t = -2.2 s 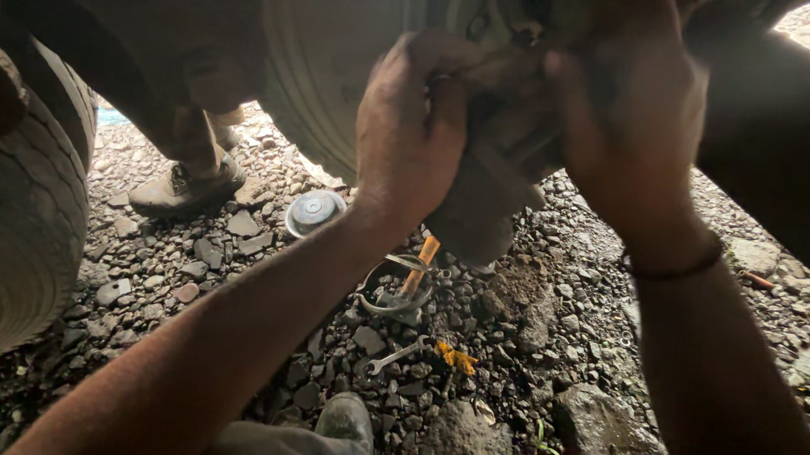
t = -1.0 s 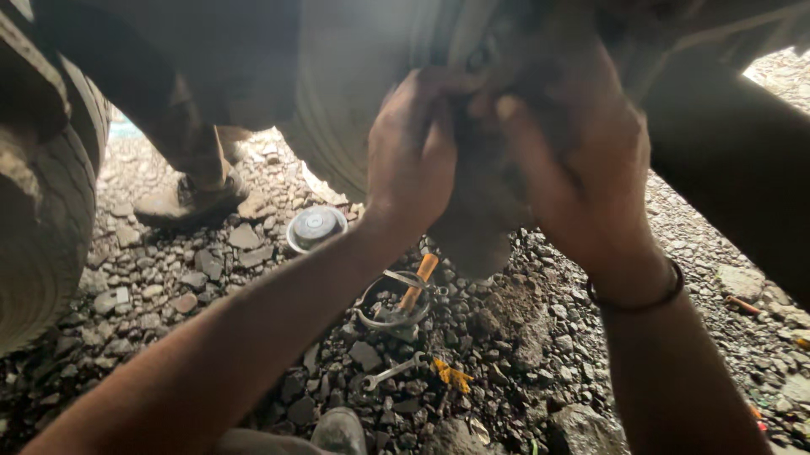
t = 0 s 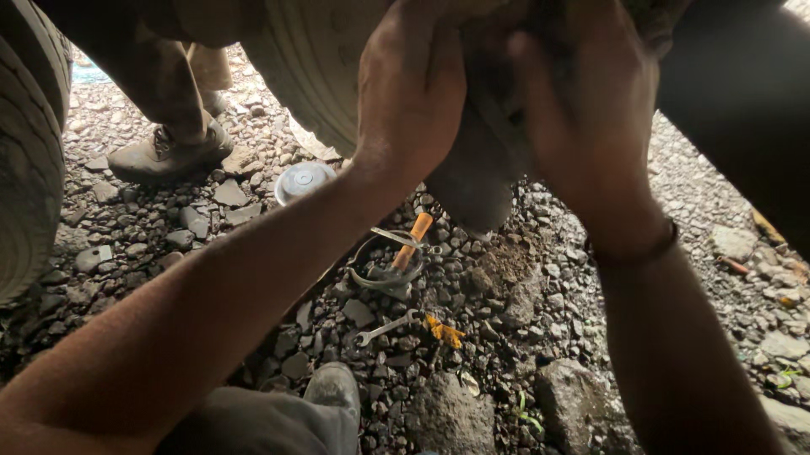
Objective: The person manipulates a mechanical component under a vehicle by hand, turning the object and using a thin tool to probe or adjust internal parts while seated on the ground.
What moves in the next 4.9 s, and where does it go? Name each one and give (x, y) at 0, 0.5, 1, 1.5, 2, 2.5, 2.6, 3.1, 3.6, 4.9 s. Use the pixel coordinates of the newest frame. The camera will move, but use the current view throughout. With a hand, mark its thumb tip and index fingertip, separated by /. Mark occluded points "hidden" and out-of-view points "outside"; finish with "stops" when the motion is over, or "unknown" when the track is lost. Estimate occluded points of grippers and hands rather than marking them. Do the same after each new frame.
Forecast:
dark cylindrical metal housing: (473, 174) (475, 172) (482, 172) (489, 177) (509, 186) (515, 191) (514, 190) (512, 190) (523, 188) (498, 173)
left hand: (445, 25)/outside (453, 28)/(464, 1) (466, 32)/outside (503, 34)/(492, 4) (546, 83)/(538, 56) (538, 77)/(538, 49) (537, 75)/(537, 47) (528, 69)/(524, 49) (561, 73)/(535, 49) (476, 5)/outside
right hand: (534, 51)/(547, 7) (572, 47)/(591, 14) (552, 53)/outside (555, 64)/(578, 19) (684, 148)/(678, 119) (637, 175)/(629, 160) (614, 202)/(610, 183) (589, 206)/(589, 183) (604, 204)/(605, 185) (555, 201)/(554, 199)

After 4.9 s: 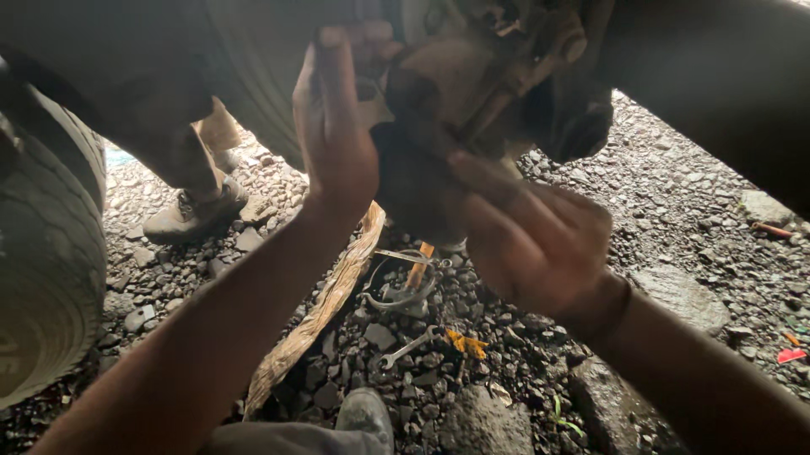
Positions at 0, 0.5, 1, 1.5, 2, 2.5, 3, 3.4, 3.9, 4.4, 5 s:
dark cylindrical metal housing: (415, 183) (414, 182) (429, 187) (435, 186) (435, 189) (425, 188) (422, 188) (427, 186) (428, 188) (423, 184) (431, 190)
left hand: (344, 45)/(374, 25) (325, 35)/(374, 29) (368, 54)/(387, 54) (368, 57)/(387, 56) (380, 52)/(373, 44) (361, 56)/(377, 70) (368, 56)/(371, 60) (376, 66)/(377, 53) (373, 70)/(373, 57) (362, 65)/(373, 55) (367, 68)/(379, 59)
right hand: (474, 197)/(471, 196) (452, 179)/(458, 176) (534, 147)/(514, 133) (504, 154)/(505, 117) (490, 168)/(473, 121) (498, 161)/(483, 108) (512, 159)/(498, 114) (522, 175)/(506, 138) (508, 212)/(497, 160) (489, 180)/(462, 134) (530, 181)/(506, 142)

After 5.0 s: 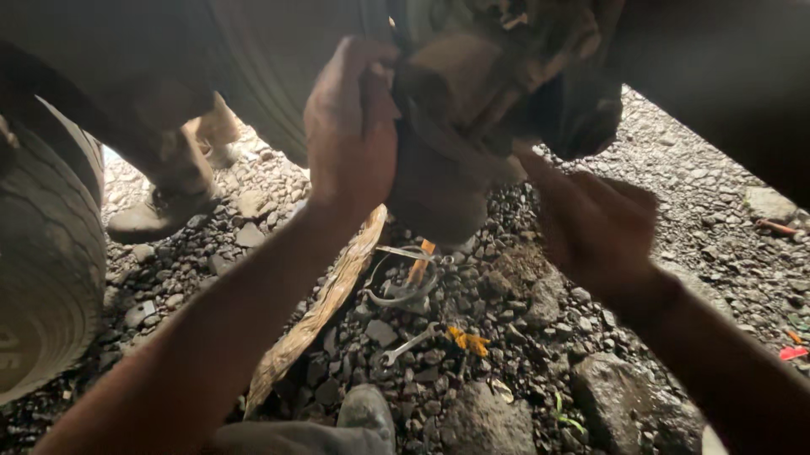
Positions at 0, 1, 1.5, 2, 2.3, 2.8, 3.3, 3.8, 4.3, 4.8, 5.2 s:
left hand: (374, 70)/(386, 61) (372, 70)/(385, 63) (373, 64)/(387, 59) (376, 68)/(390, 61) (381, 66)/(391, 64) (383, 66)/(393, 62) (390, 67)/(397, 66) (390, 64)/(396, 71) (393, 63)/(399, 67) (390, 67)/(397, 67) (389, 73)/(400, 72)
right hand: (536, 184)/(512, 145) (540, 183)/(522, 144) (540, 176)/(522, 142) (544, 175)/(521, 136) (565, 151)/(562, 117) (551, 158)/(538, 145) (546, 167)/(542, 146) (580, 161)/(589, 187) (529, 183)/(504, 184) (592, 160)/(579, 152) (562, 125)/(573, 117)

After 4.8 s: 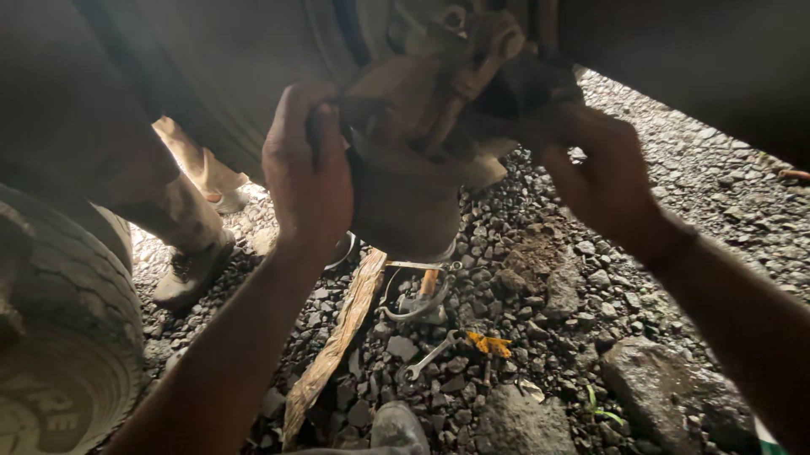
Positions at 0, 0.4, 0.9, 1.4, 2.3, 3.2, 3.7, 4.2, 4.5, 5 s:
dark cylindrical metal housing: (405, 205) (407, 209) (408, 208) (397, 215) (394, 209) (393, 214) (395, 216) (395, 217) (404, 217) (388, 221)
left hand: (324, 104)/(333, 102) (325, 110)/(336, 106) (325, 114)/(332, 110) (318, 114)/(323, 119) (315, 119)/(319, 116) (310, 120)/(315, 122) (314, 124)/(312, 117) (328, 132)/(317, 127) (334, 128)/(316, 131) (306, 126)/(300, 128)
right hand: (549, 146)/(535, 140) (515, 117)/(523, 107) (503, 142)/(505, 139) (518, 108)/(518, 95) (483, 72)/(516, 68) (482, 25)/(476, 12) (443, 64)/(431, 44) (401, 122)/(384, 86) (455, 121)/(453, 109) (393, 75)/(364, 58)

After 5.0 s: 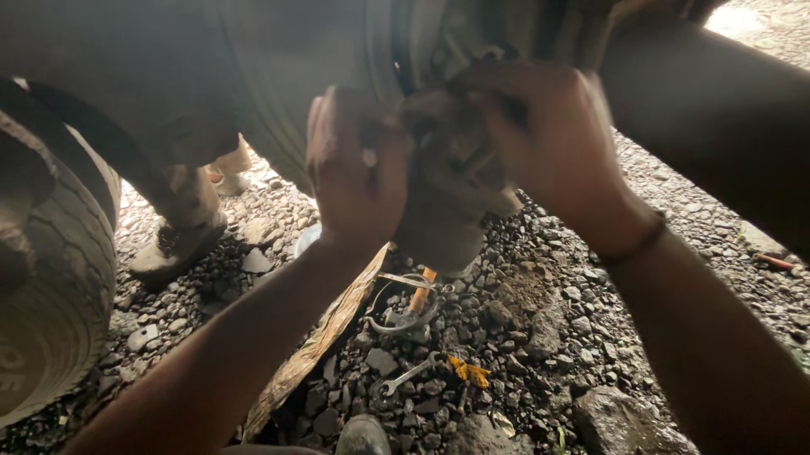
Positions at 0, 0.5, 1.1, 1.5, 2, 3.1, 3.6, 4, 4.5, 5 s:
dark cylindrical metal housing: (440, 225) (434, 217) (426, 220) (429, 215) (436, 218) hidden (414, 177) (407, 181) (436, 177) (443, 185)
left hand: (384, 119)/(377, 119) (340, 106)/(351, 90) (346, 100)/(361, 93) (346, 98)/(362, 96) (383, 95)/(391, 101) (315, 132)/(351, 145) (334, 128)/(360, 126) (357, 137)/(379, 133) (376, 138)/(386, 130) (364, 133)/(357, 121)
right hand: (484, 93)/(460, 71) (429, 117)/(421, 108) (426, 130)/(396, 103) (481, 130)/(450, 103) (501, 161)/(487, 145) (367, 191)/(367, 179) (444, 217)/(419, 193) (447, 226)/(421, 180) (473, 261)/(449, 219) (504, 285)/(480, 246)

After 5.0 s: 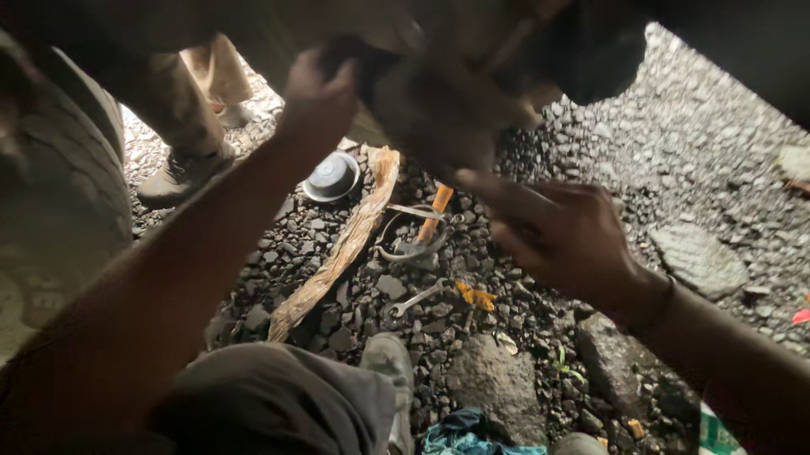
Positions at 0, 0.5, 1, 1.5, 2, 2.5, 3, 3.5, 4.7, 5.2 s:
dark cylindrical metal housing: (437, 116) (432, 158) (421, 146) (386, 144) (378, 138) (378, 136) (356, 116) (379, 116) (404, 129) (409, 133)
left hand: (355, 64)/(347, 51) (338, 119)/(360, 109) (347, 107)/(369, 96) (323, 99)/(349, 92) (306, 150)/(333, 138) (433, 217)/(415, 200) (447, 214)/(431, 200) (431, 206)/(411, 179) (409, 197)/(427, 180) (414, 201)/(429, 185)
right hand: (495, 217)/(470, 175) (471, 232)/(463, 186) (458, 229)/(439, 188) (406, 215)/(376, 178) (406, 225)/(379, 192) (385, 207)/(358, 174) (349, 153)/(335, 127) (383, 181)/(370, 151) (435, 181)/(428, 145) (446, 175)/(440, 143)

